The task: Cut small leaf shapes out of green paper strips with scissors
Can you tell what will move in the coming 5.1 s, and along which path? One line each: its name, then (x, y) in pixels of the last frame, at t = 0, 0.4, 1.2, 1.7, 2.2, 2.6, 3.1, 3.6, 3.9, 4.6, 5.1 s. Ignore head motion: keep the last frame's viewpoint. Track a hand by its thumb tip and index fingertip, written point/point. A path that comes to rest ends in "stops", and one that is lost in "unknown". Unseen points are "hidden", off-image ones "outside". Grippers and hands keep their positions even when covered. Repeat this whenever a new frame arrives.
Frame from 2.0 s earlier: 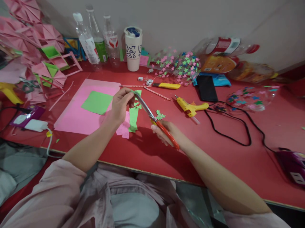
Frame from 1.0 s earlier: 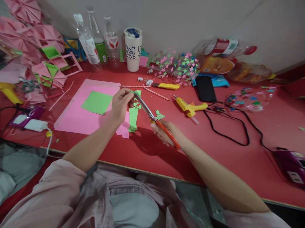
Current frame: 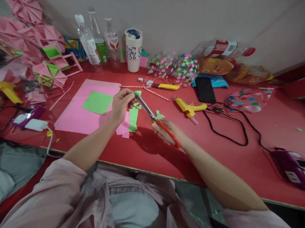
red-handled scissors: (154, 118) (154, 118) (154, 118) (153, 119) (152, 118) (151, 118) (174, 103) (179, 102) stops
small green paper cutout: (135, 94) (135, 94) (136, 94) (136, 95) (137, 95) (136, 95) (140, 101) (140, 101) (158, 112) hidden hidden
right hand: (148, 124)/(157, 130) (148, 123)/(158, 130) (149, 122)/(154, 132) (147, 122)/(154, 131) (147, 122)/(153, 132) (146, 122)/(154, 132) (171, 106)/(166, 116) (174, 104)/(170, 114) (171, 105)/(169, 114) stops

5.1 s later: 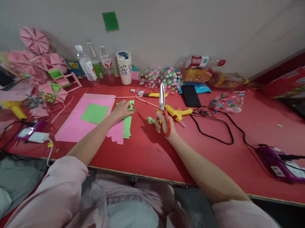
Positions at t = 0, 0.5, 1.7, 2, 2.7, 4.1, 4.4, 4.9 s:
red-handled scissors: (163, 108) (162, 109) (154, 106) (144, 113) (151, 110) (143, 120) stops
long green paper strip with drawn shapes: (127, 126) (127, 126) (136, 109) (133, 114) (133, 112) (112, 100) stops
left hand: (133, 112)/(130, 109) (125, 124)/(126, 117) (141, 114)/(138, 117) (141, 123)/(139, 126) (141, 118)/(139, 124) (126, 104)/(128, 111) stops
right hand: (157, 111)/(157, 120) (156, 111)/(157, 120) (145, 112)/(150, 118) (139, 119)/(145, 123) (143, 118)/(147, 123) (138, 127)/(147, 133) stops

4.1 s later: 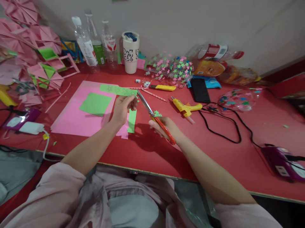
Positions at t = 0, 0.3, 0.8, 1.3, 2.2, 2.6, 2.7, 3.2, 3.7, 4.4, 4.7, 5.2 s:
red-handled scissors: (152, 115) (151, 115) (151, 116) (151, 116) (151, 116) (151, 116) (151, 116) (151, 116) (152, 117) (151, 116) (149, 116) (146, 117)
long green paper strip with drawn shapes: (119, 90) (119, 90) (120, 89) (120, 88) (119, 88) (120, 89) (120, 89) (118, 88) (118, 90) (119, 95) (123, 102) (124, 105)
left hand: (134, 95)/(136, 103) (135, 95)/(135, 104) (135, 96)/(136, 105) (135, 96)/(136, 105) (135, 96)/(136, 105) (135, 96)/(136, 104) (135, 96)/(136, 105) (131, 94)/(133, 102) (133, 94)/(133, 103) (133, 93)/(135, 104) (135, 95)/(138, 107) (134, 96)/(137, 109)
right hand: (147, 122)/(155, 129) (146, 123)/(155, 129) (146, 122)/(153, 130) (146, 121)/(154, 129) (145, 121)/(155, 129) (145, 122)/(155, 129) (145, 122)/(155, 129) (145, 122)/(155, 129) (146, 123)/(153, 131) (146, 122)/(151, 130) (145, 120)/(148, 131) (142, 121)/(144, 132)

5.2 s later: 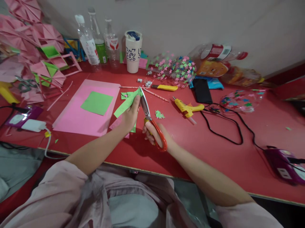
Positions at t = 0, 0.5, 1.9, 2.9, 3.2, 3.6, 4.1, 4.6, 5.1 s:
long green paper strip with drawn shapes: (126, 104) (126, 104) (126, 104) (124, 79) (127, 76) (130, 75) stops
left hand: (137, 95)/(138, 109) (135, 95)/(138, 108) (135, 96)/(138, 110) (135, 91)/(132, 97) (132, 90)/(131, 96) (133, 91)/(132, 97) stops
right hand: (144, 121)/(145, 132) (140, 123)/(145, 132) (143, 119)/(146, 131) (146, 119)/(153, 129) stops

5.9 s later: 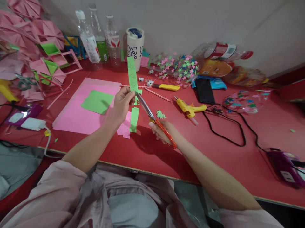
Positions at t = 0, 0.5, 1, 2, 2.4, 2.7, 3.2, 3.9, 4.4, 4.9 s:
long green paper strip with drawn shapes: (132, 75) (132, 75) (123, 80) (126, 82) (126, 80) (127, 80) (142, 74) (149, 84) stops
left hand: (133, 92)/(132, 97) (134, 91)/(131, 97) (136, 93)/(134, 98) (139, 96)/(137, 100) (137, 96)/(136, 100) (137, 95)/(135, 99) (130, 89)/(130, 94) (133, 90)/(131, 95) (134, 91)/(133, 98) (135, 91)/(133, 98)

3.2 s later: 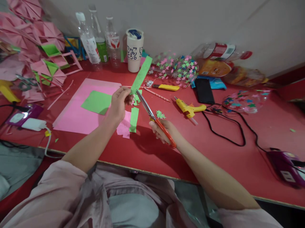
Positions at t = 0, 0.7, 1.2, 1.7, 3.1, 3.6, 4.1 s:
long green paper strip with drawn shapes: (141, 75) (149, 85) (150, 88) (150, 87) (151, 89) (151, 89) (150, 80)
left hand: (130, 90)/(129, 94) (132, 90)/(131, 95) (134, 91)/(132, 98) stops

